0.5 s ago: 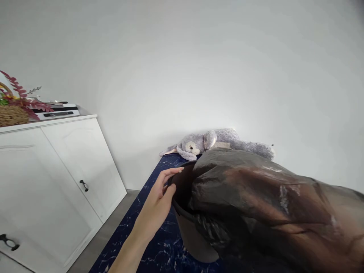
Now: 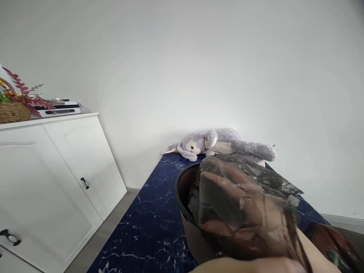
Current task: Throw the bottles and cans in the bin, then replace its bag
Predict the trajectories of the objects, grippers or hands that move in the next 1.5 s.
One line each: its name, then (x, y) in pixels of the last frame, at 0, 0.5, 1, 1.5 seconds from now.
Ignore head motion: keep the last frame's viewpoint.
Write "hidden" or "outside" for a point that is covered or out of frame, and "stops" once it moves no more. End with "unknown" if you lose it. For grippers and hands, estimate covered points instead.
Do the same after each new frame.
black plastic trash bag: hidden (239, 208) (221, 208) (216, 211)

